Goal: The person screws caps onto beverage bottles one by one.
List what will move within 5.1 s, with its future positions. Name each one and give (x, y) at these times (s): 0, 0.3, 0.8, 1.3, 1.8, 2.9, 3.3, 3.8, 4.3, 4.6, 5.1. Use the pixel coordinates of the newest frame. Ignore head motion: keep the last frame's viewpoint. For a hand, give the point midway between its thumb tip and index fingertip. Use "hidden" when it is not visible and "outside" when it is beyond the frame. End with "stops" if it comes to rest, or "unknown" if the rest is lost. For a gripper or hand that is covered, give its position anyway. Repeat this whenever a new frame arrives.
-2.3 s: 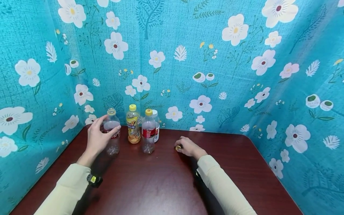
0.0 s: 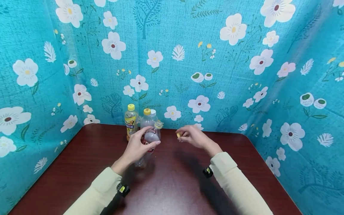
clear plastic bottle with red label: (148, 144) (151, 144) (155, 144) stops
yellow bottle cap: (179, 135) (178, 128) (175, 121) (174, 124) (172, 126) stops
left hand: (159, 135) (162, 135) (166, 136) (169, 137) stops
right hand: (180, 137) (178, 130) (176, 123) (176, 126) (174, 127) (173, 128) (172, 129) (173, 129) (172, 129) (173, 130) (172, 125)

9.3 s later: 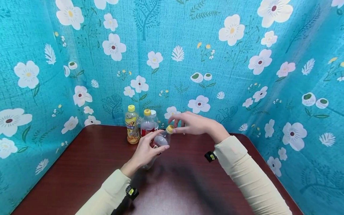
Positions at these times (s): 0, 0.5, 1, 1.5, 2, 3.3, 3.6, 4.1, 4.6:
clear plastic bottle with red label: (157, 145) (157, 145) (157, 145) (156, 145) (155, 145) (153, 144) (148, 144) (131, 134) (129, 133)
yellow bottle cap: (170, 129) (170, 129) (170, 129) (168, 129) (167, 128) (163, 127) (154, 124) (130, 113) (126, 112)
left hand: (169, 139) (169, 139) (169, 138) (168, 138) (167, 138) (165, 136) (156, 134) (136, 122) (131, 121)
right hand: (173, 129) (173, 133) (172, 129) (170, 130) (168, 130) (165, 128) (167, 127) (184, 133) (195, 144)

